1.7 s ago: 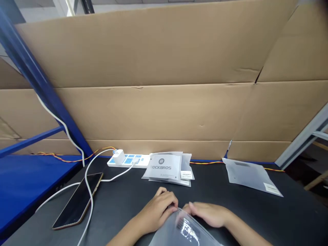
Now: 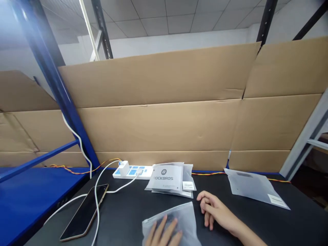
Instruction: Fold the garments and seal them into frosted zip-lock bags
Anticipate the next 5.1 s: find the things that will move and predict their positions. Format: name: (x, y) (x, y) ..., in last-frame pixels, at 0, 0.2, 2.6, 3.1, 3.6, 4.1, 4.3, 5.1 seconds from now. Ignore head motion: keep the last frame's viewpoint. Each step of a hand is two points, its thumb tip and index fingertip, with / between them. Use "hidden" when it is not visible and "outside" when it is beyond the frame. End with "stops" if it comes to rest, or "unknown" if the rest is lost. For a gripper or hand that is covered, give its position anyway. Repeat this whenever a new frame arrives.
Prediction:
frosted zip-lock bag with dark garment: hidden (165, 216) (173, 171) stops
frosted zip-lock bag: (255, 187) (255, 187) (255, 187) (255, 187) (251, 187) (235, 234) (215, 238) (196, 234)
right hand: (199, 203)/(199, 203) (201, 202)/(200, 202) (207, 197)/(202, 192) (223, 182)/(219, 182) (237, 183)/(237, 176) (215, 212)/(215, 214) (202, 216)/(203, 221) (226, 224)/(226, 227)

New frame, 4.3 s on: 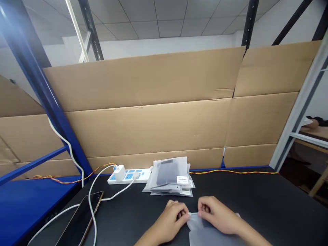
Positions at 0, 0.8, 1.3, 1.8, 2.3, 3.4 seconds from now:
frosted zip-lock bag: (215, 234) (198, 232) (195, 239) (196, 245) (195, 244) (220, 185)
navy blue garment: hidden hidden hidden hidden (183, 222) (186, 236)
left hand: (190, 217)/(189, 219) (173, 204)/(169, 211) (184, 216)/(182, 220) outside/(188, 242) (179, 238)/(182, 222) (179, 227)/(170, 230)
right hand: (202, 214)/(203, 218) (226, 219)/(225, 221) (210, 231)/(205, 232) (199, 232)/(197, 231) (215, 238)/(199, 220) (190, 244)/(186, 220)

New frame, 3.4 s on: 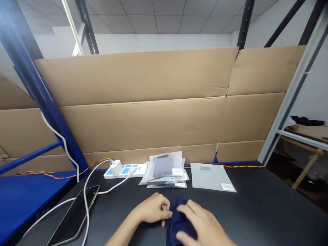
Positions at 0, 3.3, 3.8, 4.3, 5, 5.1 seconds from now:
navy blue garment: (179, 224) (183, 245) (196, 245) (183, 235) (182, 228) (182, 228)

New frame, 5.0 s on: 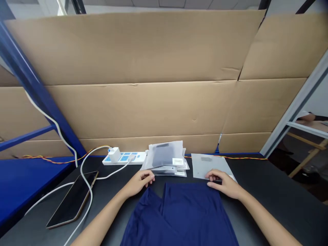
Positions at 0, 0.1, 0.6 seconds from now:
right hand: (209, 181)/(208, 180) (210, 182)/(208, 181) (211, 173)/(209, 178)

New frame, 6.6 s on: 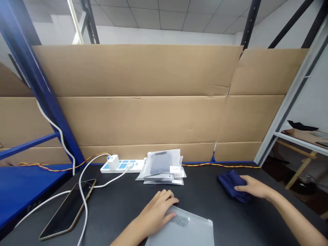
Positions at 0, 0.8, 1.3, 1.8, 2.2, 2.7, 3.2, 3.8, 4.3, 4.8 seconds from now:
frosted zip-lock bag: (183, 231) (180, 228) (182, 229) (177, 230) (177, 226) (178, 223) (176, 222) (182, 225) (180, 227) (182, 227)
navy blue garment: (235, 186) (191, 198) (191, 206) (191, 218) (186, 209) (181, 204) hidden hidden hidden hidden
left hand: (173, 211)/(179, 203) (170, 207)/(175, 211) (172, 206)/(175, 211) (175, 210)/(177, 214) (170, 206)/(175, 209) (169, 201)/(169, 206) (168, 200)/(170, 203) (168, 203)/(169, 207) (169, 205)/(169, 209) (173, 223)/(174, 219)
right hand: (236, 187)/(233, 184) (196, 199)/(189, 186) (194, 212)/(185, 201) (192, 233)/(181, 219) (184, 214)/(179, 198) (193, 220)/(178, 207) (185, 215)/(176, 209) (188, 223)/(180, 215) (189, 224)/(184, 217) (189, 212)/(184, 209)

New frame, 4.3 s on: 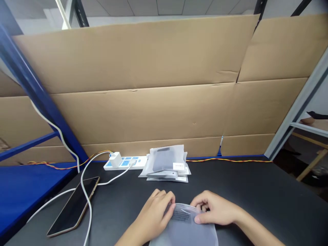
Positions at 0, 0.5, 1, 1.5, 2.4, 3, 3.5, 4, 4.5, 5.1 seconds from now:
frosted zip-lock bag: (184, 229) (189, 229) (192, 230) (189, 230) (193, 226) (190, 227) (189, 215) (170, 155) (168, 156) (166, 158)
left hand: (172, 205)/(173, 209) (177, 224)/(179, 219) (179, 213)/(181, 213) (183, 215)/(182, 217) (183, 220)/(185, 220) (182, 205)/(180, 216) (162, 201)/(157, 210) (165, 162)/(166, 149) (171, 177)/(176, 163) (196, 235)/(204, 215)
right hand: (195, 226)/(190, 217) (194, 212)/(189, 209) (190, 209)/(187, 204) (182, 213)/(181, 203) (187, 199)/(188, 199) (186, 198)/(188, 199) (201, 179)/(207, 181) (183, 140)/(184, 139) (197, 165)/(197, 167) (199, 173)/(195, 171)

